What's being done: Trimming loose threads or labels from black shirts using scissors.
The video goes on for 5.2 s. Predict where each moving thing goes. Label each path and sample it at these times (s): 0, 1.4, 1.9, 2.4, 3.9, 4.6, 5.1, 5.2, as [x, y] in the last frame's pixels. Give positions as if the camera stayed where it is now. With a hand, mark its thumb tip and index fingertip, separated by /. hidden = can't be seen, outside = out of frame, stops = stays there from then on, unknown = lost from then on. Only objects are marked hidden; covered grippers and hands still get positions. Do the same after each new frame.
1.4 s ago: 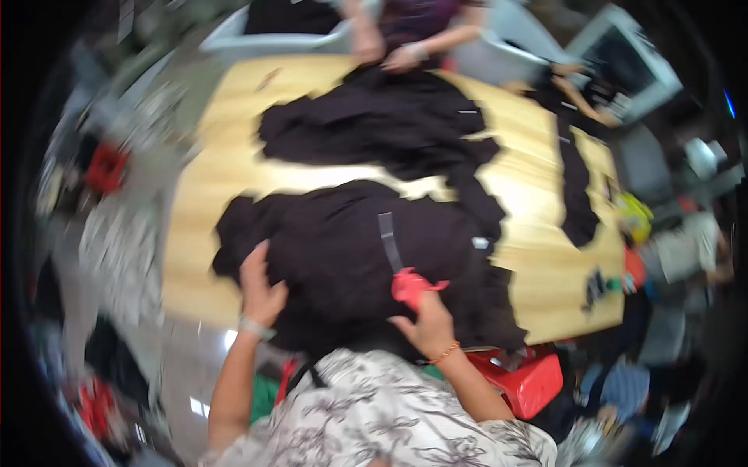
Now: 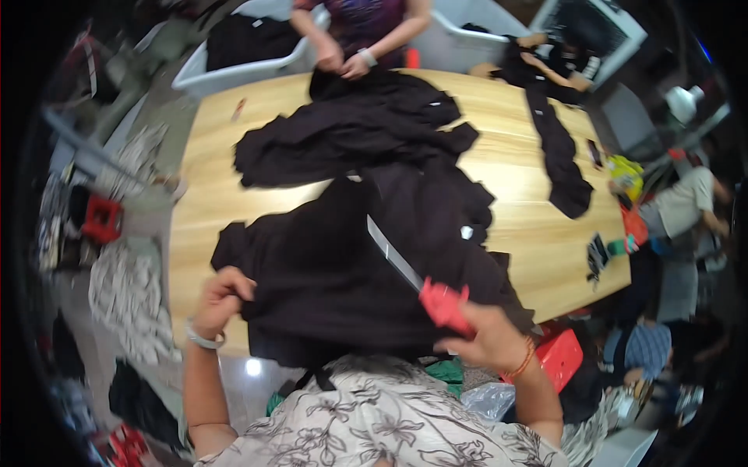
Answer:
red-handled tool with long metal tip: [435, 297] [512, 137] [456, 301] [435, 348] [431, 346] [422, 352] [410, 358] [408, 357]
black shirt: [356, 266] [332, 228] [359, 276] [368, 273] [361, 284] [357, 284] [348, 284] [348, 284]
left hand: [236, 302]/[245, 294] [216, 277]/[226, 269] [338, 325]/[333, 314] [362, 288]/[359, 293] [353, 324]/[347, 322] [337, 346]/[325, 338] [328, 346]/[321, 345] [327, 345]/[319, 343]
right hand: [440, 345]/[441, 308] [487, 195]/[489, 157] [468, 319]/[472, 306] [448, 358]/[449, 345] [447, 357]/[443, 344] [438, 364]/[433, 350] [431, 364]/[422, 351] [430, 365]/[423, 353]

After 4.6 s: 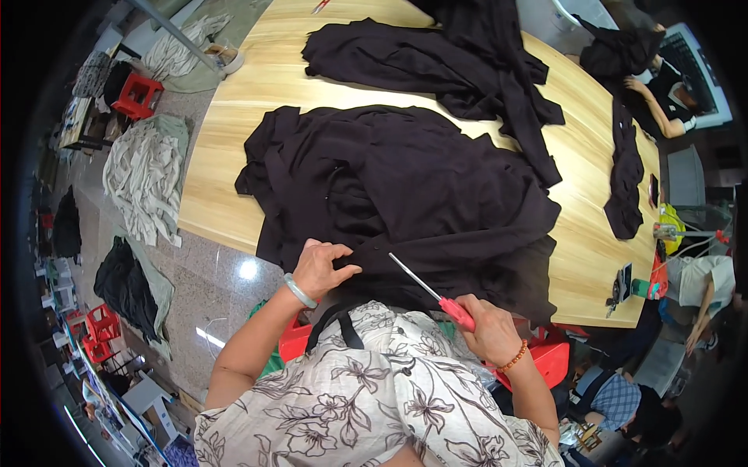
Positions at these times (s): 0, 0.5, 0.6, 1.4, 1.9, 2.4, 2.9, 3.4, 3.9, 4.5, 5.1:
red-handled tool with long metal tip: [448, 306] [435, 308] [433, 306] [418, 310] [409, 319] [438, 308] [435, 301] [436, 302] [435, 299] [453, 291] [372, 192]
black shirt: [403, 208] [397, 203] [396, 203] [399, 203] [403, 204] [404, 200] [406, 199] [404, 196] [406, 195] [408, 201] [413, 191]
left hand: [357, 269]/[347, 256] [348, 265]/[340, 261] [347, 264]/[340, 259] [347, 268]/[346, 263] [339, 261]/[338, 257] [384, 199]/[377, 214] [342, 201]/[353, 200] [371, 183]/[366, 185] [341, 194]/[342, 196] [367, 248]/[352, 257] [373, 223]/[352, 242]
right hand: [459, 325]/[461, 308] [454, 322]/[451, 305] [454, 324]/[452, 307] [441, 322]/[440, 309] [433, 332]/[431, 315] [451, 324]/[449, 307] [452, 316]/[449, 300] [453, 318]/[449, 301] [452, 315]/[447, 298] [462, 306]/[460, 288] [383, 221]/[392, 197]

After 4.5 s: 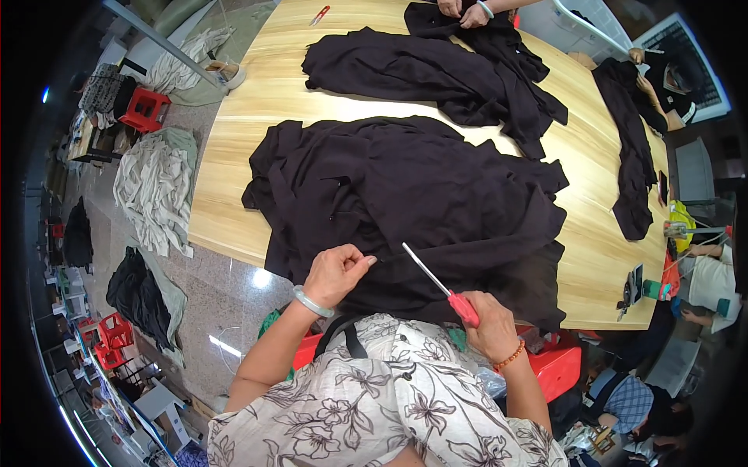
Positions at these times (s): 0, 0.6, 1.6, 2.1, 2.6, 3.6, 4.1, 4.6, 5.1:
red-handled tool with long metal tip: [457, 301] [375, 205] [509, 251] [486, 294] [444, 314] [527, 237] [559, 200] [459, 230] [498, 188]
black shirt: [411, 212] [416, 203] [403, 209] [403, 209] [403, 209] [429, 102] [433, 68] stops
black shirt: hidden hidden hidden hidden hidden hidden [410, 189] [371, 204] [357, 252]
left hand: [371, 261]/[356, 270] [376, 236]/[356, 255] [267, 309]/[261, 310] [362, 263]/[347, 247] [367, 266]/[365, 262] [258, 29]/[252, 15] [324, 122]/[326, 107] [332, 247]/[332, 239] [173, 383]/[171, 363]
right hand: [466, 316]/[464, 298] [387, 234]/[394, 210] [495, 263]/[501, 250] [489, 304]/[487, 290] [464, 333]/[461, 316] [565, 189]/[571, 172] [546, 212]/[556, 219] [453, 264]/[460, 234] [486, 241]/[483, 199]

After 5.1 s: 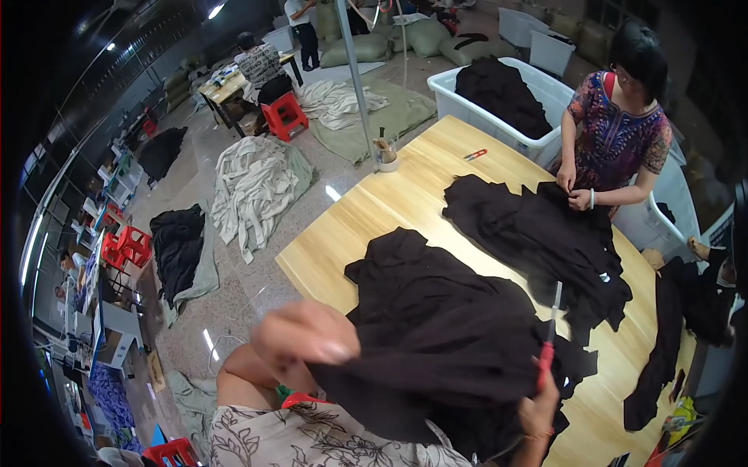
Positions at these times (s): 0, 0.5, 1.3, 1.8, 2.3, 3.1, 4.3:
red-handled tool with long metal tip: [547, 355] [587, 347] [566, 407] [483, 416] [487, 406] [495, 369] [472, 402]
black shirt: [438, 356] [477, 331] [484, 334] [483, 338] [483, 333] [466, 313] [479, 336]
left hand: [316, 367]/[334, 354] [423, 274]/[423, 263] [425, 363]/[433, 344] [454, 335]/[452, 336] [448, 335]/[448, 334] [462, 308]/[455, 313] [434, 347]/[430, 342]
right hand: [520, 391]/[533, 359] [556, 369]/[576, 358] [552, 427]/[564, 422] [485, 432]/[495, 421] [487, 422]/[495, 408] [496, 384]/[502, 377] [473, 421]/[483, 409]

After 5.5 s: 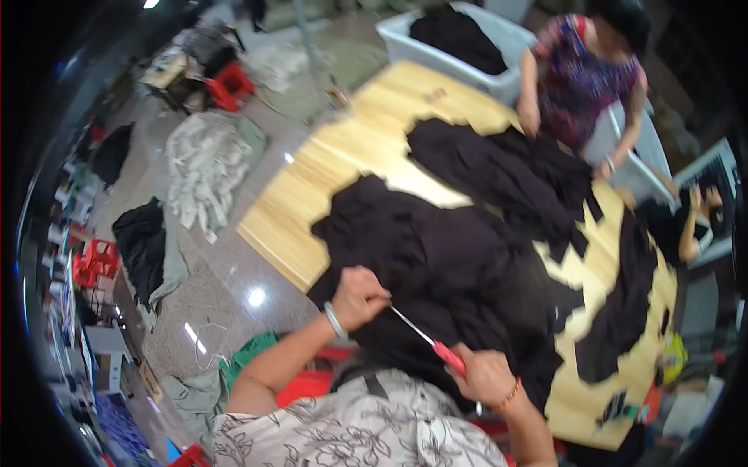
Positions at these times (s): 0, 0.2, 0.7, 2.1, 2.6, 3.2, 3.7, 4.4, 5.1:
red-handled tool with long metal tip: [442, 351] [453, 349] [451, 346] hidden [562, 313] [524, 277] [542, 271] [561, 296] [471, 309]
black shirt: [450, 269] [455, 269] [460, 266] [535, 190] [516, 180] stops
black shirt: hidden hidden hidden [451, 278] [451, 278] [451, 278] [438, 266] stops
left hand: [391, 299]/[387, 295] [399, 301]/[397, 296] [419, 279]/[419, 275] [435, 84]/[436, 76] [402, 243]/[401, 233] [356, 267]/[351, 256] [380, 277]/[372, 262] [383, 261]/[383, 267] [383, 238]/[385, 241]
right hand: [453, 357]/[461, 347] [458, 366]/[465, 355] [458, 355]/[457, 344] [603, 274]/[613, 254] [555, 321]/[559, 329] [521, 298]/[527, 301] [540, 288]/[547, 289] [550, 313]/[550, 311] [465, 336]/[476, 322]

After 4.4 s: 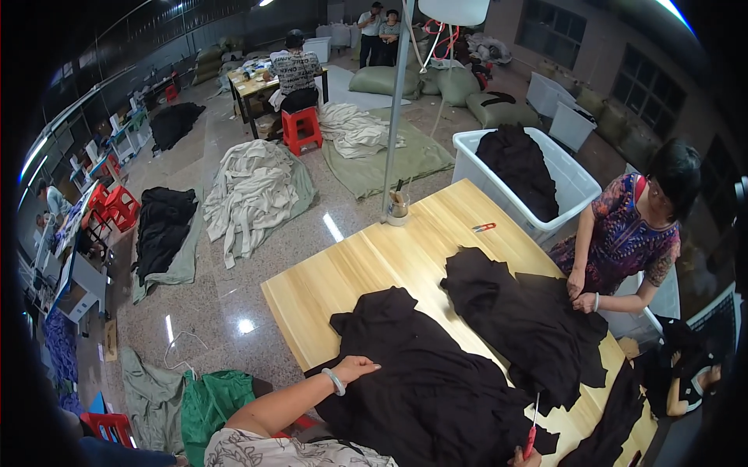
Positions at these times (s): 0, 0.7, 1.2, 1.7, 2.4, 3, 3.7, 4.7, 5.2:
red-handled tool with long metal tip: [532, 435] [444, 431] [474, 446] [466, 420] [492, 421] [489, 413] [493, 419] [476, 423] [474, 405]
left hand: [378, 365]/[376, 369] [388, 352]/[389, 354] [400, 359]/[400, 362] [446, 428]/[445, 434] [440, 449]/[423, 450] outside outside [429, 466]/[417, 465] [415, 462]/[424, 462]
right hand: [516, 448]/[518, 446] [430, 451]/[445, 443] [453, 461]/[466, 448] [436, 440]/[452, 430] [472, 441]/[476, 436] [463, 431]/[475, 421] [465, 434]/[480, 429] [452, 442]/[463, 441] [453, 427]/[466, 412]

